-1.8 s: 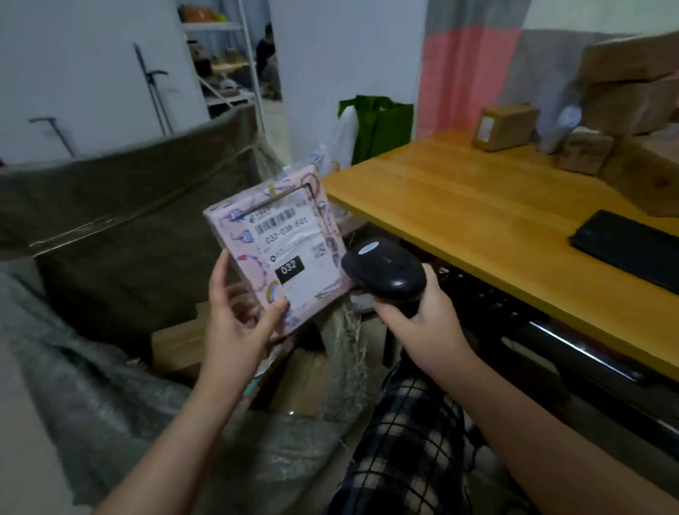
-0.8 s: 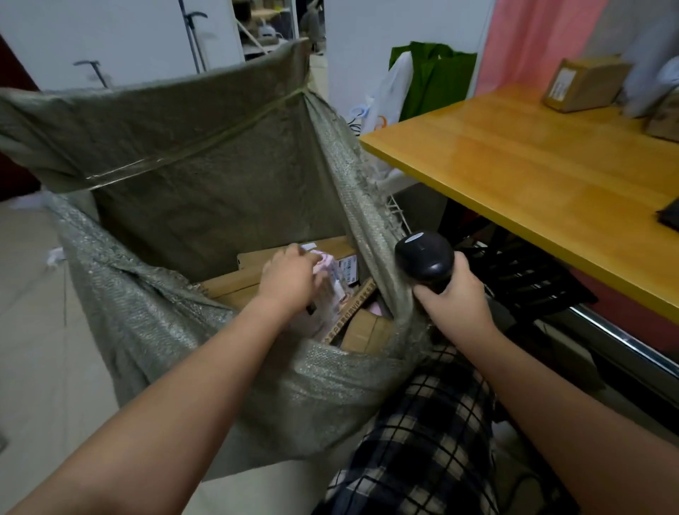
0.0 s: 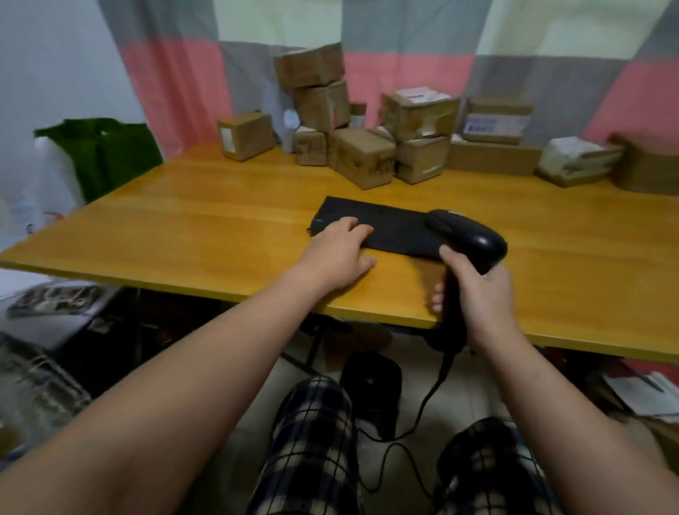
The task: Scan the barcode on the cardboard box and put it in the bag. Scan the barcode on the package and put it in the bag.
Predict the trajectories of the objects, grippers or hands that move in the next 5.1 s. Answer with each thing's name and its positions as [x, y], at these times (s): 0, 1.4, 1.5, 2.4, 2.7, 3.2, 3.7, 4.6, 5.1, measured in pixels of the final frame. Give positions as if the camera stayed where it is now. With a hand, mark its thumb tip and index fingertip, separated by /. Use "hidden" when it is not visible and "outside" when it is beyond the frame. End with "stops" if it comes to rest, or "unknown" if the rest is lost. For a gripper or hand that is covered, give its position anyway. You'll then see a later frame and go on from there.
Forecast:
black barcode scanner: [465, 250] [465, 223] [467, 206] [430, 219] [430, 224] [167, 283] outside [195, 282] [446, 195]
black plastic mailer: [382, 227] [404, 189] [402, 185] [371, 198] [371, 196] outside outside outside outside
left hand: [377, 255]/[371, 221] [335, 200]/[343, 203] [347, 183]/[346, 187] [330, 146]/[336, 149] [329, 146]/[332, 144] outside outside [82, 305]/[48, 293] [346, 215]/[336, 202]
right hand: [439, 248]/[440, 258] [437, 219]/[443, 214] [442, 200]/[443, 190] [401, 238]/[415, 262] [395, 240]/[409, 253] [138, 326]/[150, 315] outside [165, 305]/[182, 290] [416, 200]/[422, 211]

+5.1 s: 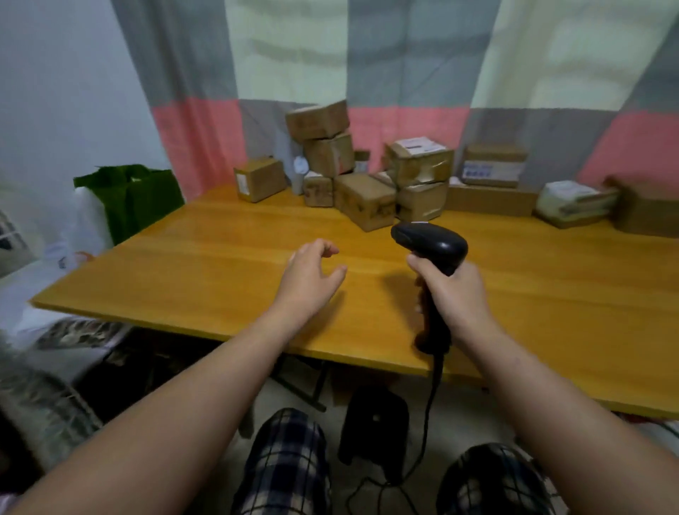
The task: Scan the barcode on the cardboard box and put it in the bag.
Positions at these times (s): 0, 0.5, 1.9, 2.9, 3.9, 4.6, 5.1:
black barcode scanner: [433, 253] [443, 198] [405, 241] [351, 247] [142, 405] [35, 287] [33, 353]
large grey-green woven sack: [37, 409] [37, 409] [37, 409] [37, 409] [37, 409] outside outside
cardboard box labelled 070: [366, 200] [361, 186] [355, 230] [293, 224] outside outside outside
left hand: [344, 265]/[335, 252] [395, 202]/[386, 183] [353, 266]/[329, 221] [284, 269]/[254, 235] outside outside outside
right hand: [406, 257]/[412, 266] [422, 191]/[428, 198] [381, 232]/[381, 230] [320, 251]/[325, 260] [100, 476]/[111, 430] outside [1, 462]/outside

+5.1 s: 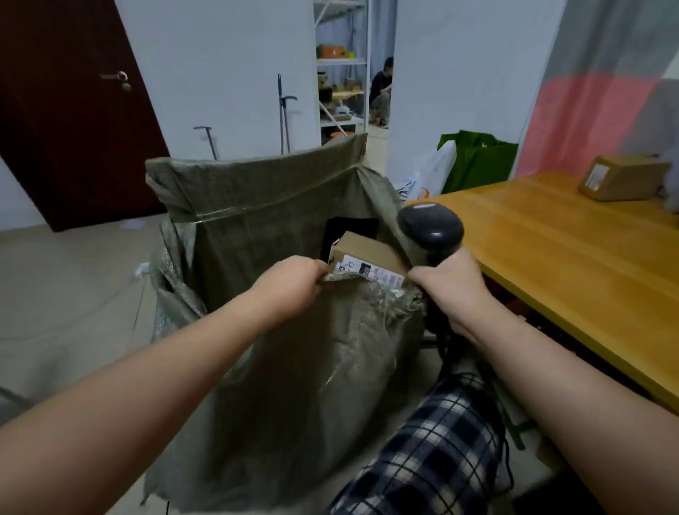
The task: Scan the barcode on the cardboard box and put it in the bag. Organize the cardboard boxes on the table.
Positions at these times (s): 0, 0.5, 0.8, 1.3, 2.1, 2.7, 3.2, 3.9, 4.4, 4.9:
black barcode scanner: [432, 230] [434, 268] [501, 285] outside outside outside stops
large grey-green woven sack: [281, 319] [279, 314] [272, 300] [378, 245] stops
small oblong taped cardboard box: [624, 177] [624, 177] [624, 177] [624, 177] [624, 177] [624, 177] [645, 173] [669, 200] [652, 218] [664, 225]
left hand: [323, 283]/[326, 287] [361, 323]/[348, 317] [424, 317]/[409, 303] outside/[676, 295] outside [669, 173]/[656, 155] [644, 176]/[630, 156] [654, 210]/[662, 182] [668, 207]/[633, 204] outside
right hand: [406, 278]/[406, 254] [416, 302]/[425, 271] [473, 298]/[481, 294] outside outside outside outside outside outside outside

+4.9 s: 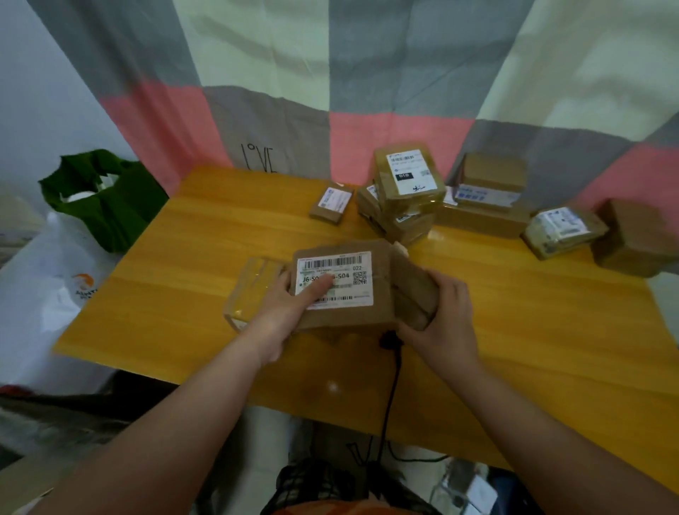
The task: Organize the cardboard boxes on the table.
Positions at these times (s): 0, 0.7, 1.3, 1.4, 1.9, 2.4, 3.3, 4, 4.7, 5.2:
cardboard box with green-marked 504 label: [342, 287] [353, 364] [348, 356] stops
cardboard box labelled 15H: [414, 292] [437, 311] [450, 329] stops
cardboard box labelled 150: [320, 308] [330, 289] stops
tiny flat cardboard box: [332, 203] [332, 203] [335, 193] [335, 193] [317, 211] [315, 219] hidden hidden hidden hidden
yellow-taped box labelled 010: [407, 181] [407, 181] [406, 173] [400, 175] [367, 210] [367, 201] [314, 222] stops
flat brown box with white label: [395, 218] [395, 218] [391, 218] [391, 220] [368, 258] [365, 249] [361, 262] stops
cardboard box with blue-lettered white tape: [490, 182] [490, 182] [490, 182] [490, 182] [490, 182] [490, 182] [490, 182] [476, 193] [441, 234] [441, 234]
long flat cardboard box: [483, 217] [483, 217] [483, 217] [483, 217] [483, 217] [483, 217] [483, 217] [458, 230] [413, 262] [413, 262]
left hand: [331, 277]/[316, 271] [348, 323]/[352, 289] [348, 198]/[337, 189] [347, 196]/[337, 194] [310, 199]/[303, 212] [321, 235]/[317, 215] [464, 165]/[440, 157] [456, 182]/[434, 191] [572, 226]/[561, 196] [569, 246]/[563, 215]
right hand: [391, 319]/[425, 269] [427, 325]/[442, 302] [416, 170]/[429, 182] [415, 179]/[418, 184] [385, 209]/[388, 208] [390, 200]/[392, 193] [511, 180]/[529, 184] [495, 179]/[495, 195] [598, 243]/[637, 237] [609, 243]/[646, 240]

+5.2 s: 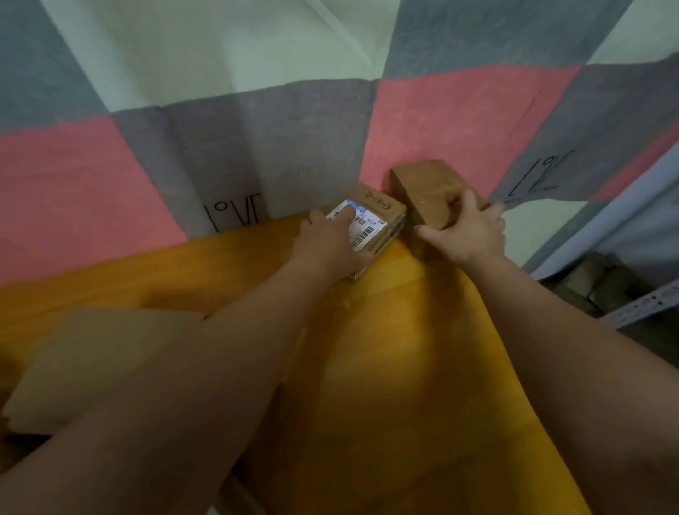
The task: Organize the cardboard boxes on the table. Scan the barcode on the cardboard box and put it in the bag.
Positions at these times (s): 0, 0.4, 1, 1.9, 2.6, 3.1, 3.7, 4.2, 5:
black barcode scanner: outside outside outside [117, 513] outside outside outside outside hidden
small box marked 2-3-3: [365, 224] [343, 298] outside outside outside hidden hidden hidden hidden
plain brown taped cardboard box: [435, 202] [432, 276] outside hidden hidden hidden hidden hidden hidden
left hand: [372, 252]/[350, 209] [364, 328]/[329, 261] unknown
right hand: [415, 226]/[450, 204] [402, 332]/[455, 299] outside outside unknown

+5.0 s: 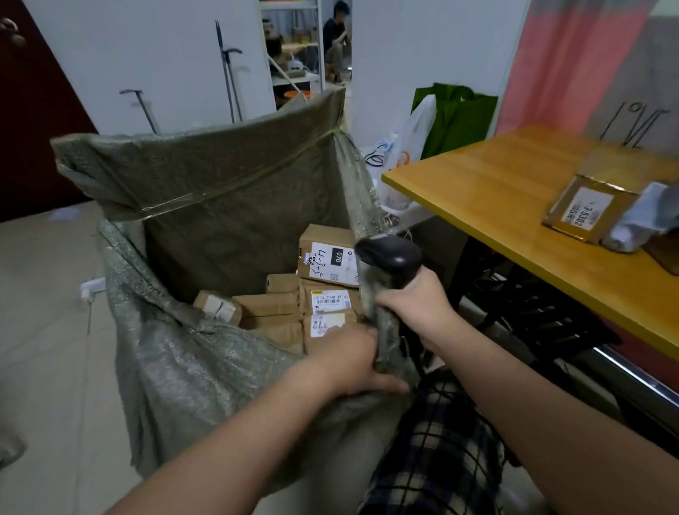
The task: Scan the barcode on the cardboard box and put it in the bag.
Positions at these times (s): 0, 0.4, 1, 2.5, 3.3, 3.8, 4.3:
black barcode scanner: [390, 259] [442, 238] outside outside outside outside outside
large grey-green woven sack: [233, 292] [246, 327] [387, 236] stops
small oblong taped cardboard box: [592, 202] [592, 202] [592, 202] [585, 245] [610, 234] [602, 228] [606, 225]
left hand: [399, 375]/[373, 340] [362, 325]/[369, 320] [570, 262]/[545, 243] [583, 244]/[554, 234] outside/[636, 123] [616, 269]/[559, 202] [604, 255]/[563, 196]
right hand: [373, 299]/[379, 273] [407, 275]/[411, 254] [635, 271]/[650, 259] [639, 270]/[644, 254] outside [671, 275]/outside outside

